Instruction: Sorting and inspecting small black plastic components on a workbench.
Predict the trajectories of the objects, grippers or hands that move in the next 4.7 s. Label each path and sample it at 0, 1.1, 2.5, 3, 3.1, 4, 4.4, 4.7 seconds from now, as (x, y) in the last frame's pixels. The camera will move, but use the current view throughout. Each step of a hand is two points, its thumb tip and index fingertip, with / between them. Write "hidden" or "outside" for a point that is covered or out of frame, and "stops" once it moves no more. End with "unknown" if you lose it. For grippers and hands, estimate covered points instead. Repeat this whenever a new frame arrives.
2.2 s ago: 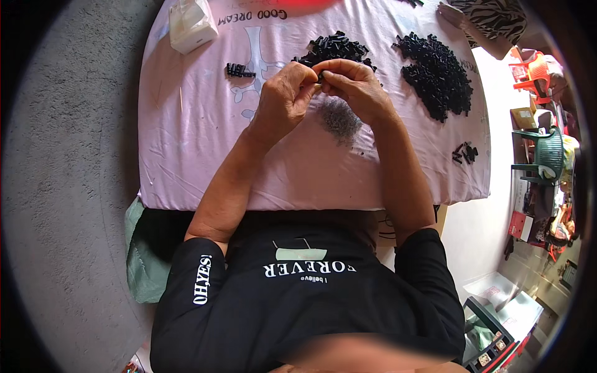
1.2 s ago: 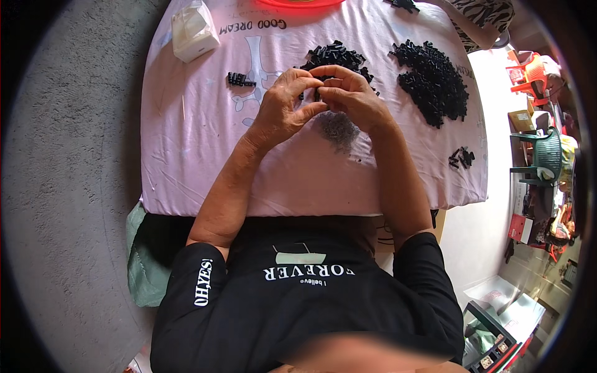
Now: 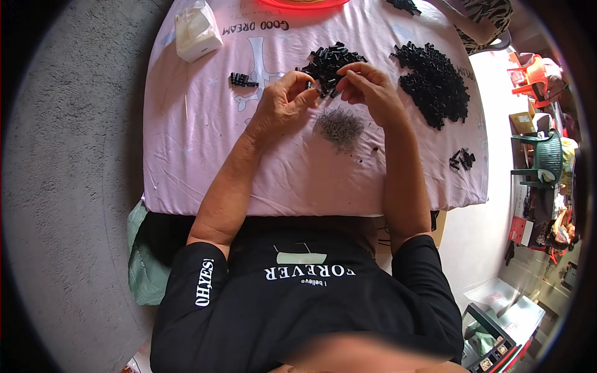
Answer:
small black plastic component: (309, 86) (316, 91) (320, 101) (262, 66) (252, 65) hidden hidden hidden
left hand: (316, 91)/(316, 84) (326, 101)/(324, 86) (326, 109)/(323, 92) (276, 72)/(264, 62) (263, 71)/(253, 61) (292, 81)/(293, 74) (298, 85)/(299, 79) (298, 86)/(300, 80)
right hand: (347, 72)/(338, 73) (351, 65)/(346, 66) (322, 94)/(327, 91) (366, 59)/(362, 59) (369, 58)/(366, 58) (336, 74)/(334, 61) (339, 73)/(338, 65) (352, 66)/(350, 61)

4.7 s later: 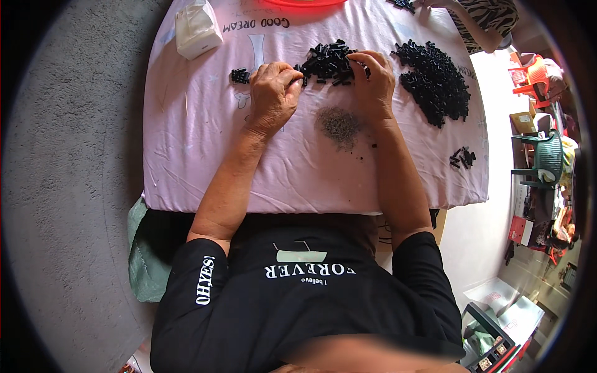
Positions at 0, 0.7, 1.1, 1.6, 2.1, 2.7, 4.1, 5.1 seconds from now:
right hand: (353, 63)/(351, 58) (337, 72)/(336, 59) (335, 72)/(335, 60) (335, 72)/(333, 61) (336, 71)/(332, 62) (358, 56)/(352, 54) (340, 67)/(337, 71) (353, 60)/(341, 66)

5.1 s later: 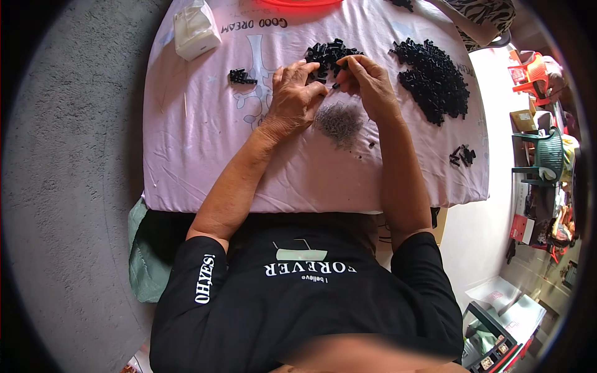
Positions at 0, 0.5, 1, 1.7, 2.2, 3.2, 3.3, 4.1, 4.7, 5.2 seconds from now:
small black plastic component: (343, 65) (337, 69) (326, 75) (319, 80) stops
left hand: (323, 96)/(325, 92) (315, 99)/(313, 91) (312, 88)/(308, 83) (310, 87)/(308, 80) (311, 86)/(308, 79) (304, 82)/(303, 78) (304, 82)/(303, 78) (302, 79)/(301, 76) (306, 83)/(305, 80) (308, 83)/(306, 81)
right hand: (351, 59)/(339, 65) (345, 64)/(332, 68) (335, 72)/(325, 69) (327, 77)/(319, 75) (326, 79)/(317, 76) (321, 78)/(311, 77) stops

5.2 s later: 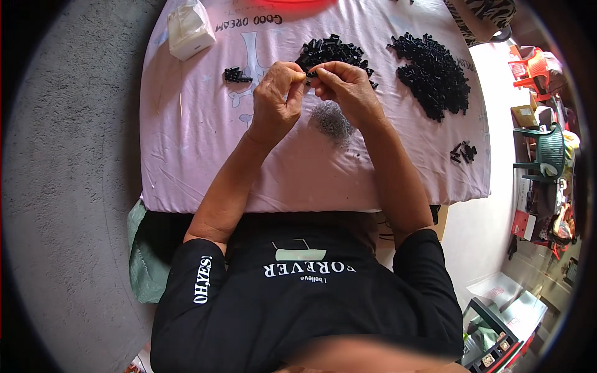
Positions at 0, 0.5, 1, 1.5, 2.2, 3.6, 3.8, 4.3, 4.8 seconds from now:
left hand: (304, 80)/(302, 79) (299, 80)/(295, 77) (306, 83)/(304, 80) (306, 82)/(304, 80) (310, 81)/(304, 85) (291, 81)/(288, 80) (285, 85)/(287, 81) (309, 107)/(308, 103) (311, 110)/(312, 107)
right hand: (318, 70)/(309, 72) (314, 71)/(306, 72) (320, 70)/(310, 70) (318, 70)/(309, 72) (314, 70)/(309, 73) (331, 60)/(334, 66) (332, 59)/(334, 64) (341, 56)/(339, 56) (335, 59)/(334, 59)

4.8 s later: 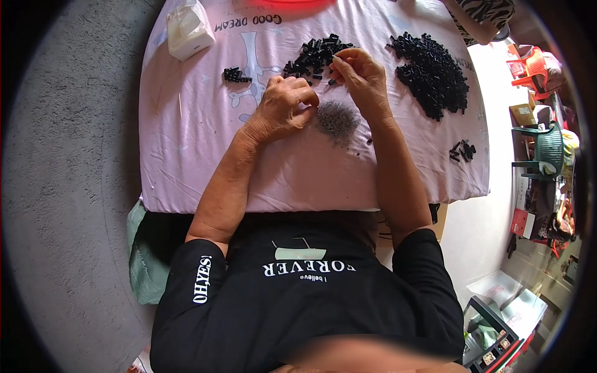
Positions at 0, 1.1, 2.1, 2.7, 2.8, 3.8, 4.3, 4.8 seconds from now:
small black plastic component: hidden (329, 61) (326, 66) (314, 79) (314, 79) (316, 76) (315, 79) (311, 81)
left hand: (311, 110)/(312, 107) (311, 109)/(312, 106) (311, 97)/(310, 96) (305, 83)/(302, 79) (305, 83)/(302, 79) (289, 100)/(282, 96) (304, 90)/(301, 85) (309, 89)/(302, 80)
right hand: (335, 58)/(334, 59) (333, 63)/(327, 59) (332, 63)/(325, 64) (323, 74)/(315, 73) (322, 74)/(314, 73) (323, 74)/(315, 74) (322, 76)/(314, 75) (319, 77)/(311, 76)

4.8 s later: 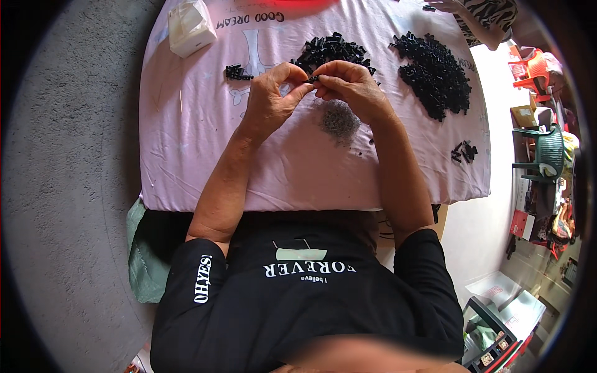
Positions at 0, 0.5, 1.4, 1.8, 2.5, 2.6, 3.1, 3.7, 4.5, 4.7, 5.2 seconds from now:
small black plastic component: (313, 79) (313, 82) (314, 80) (316, 82) (312, 86) (312, 85) (313, 89) (314, 93) (315, 95) (313, 94) (244, 64)
left hand: (311, 87)/(304, 79) (309, 90)/(303, 85) (311, 88)/(306, 83) (319, 96)/(313, 75) (318, 102)/(317, 78) (317, 100)/(316, 77) (319, 101)/(318, 82) (320, 104)/(319, 84) (322, 104)/(322, 85) (321, 104)/(319, 86) (255, 67)/(244, 58)
right hand: (322, 76)/(314, 75) (320, 77)/(313, 77) (319, 75)/(311, 74) (323, 73)/(315, 70) (317, 82)/(310, 72) (318, 82)/(311, 72) (316, 82)/(312, 74) (316, 84)/(312, 77) (317, 86)/(314, 77) (317, 88)/(312, 77) (355, 55)/(351, 55)

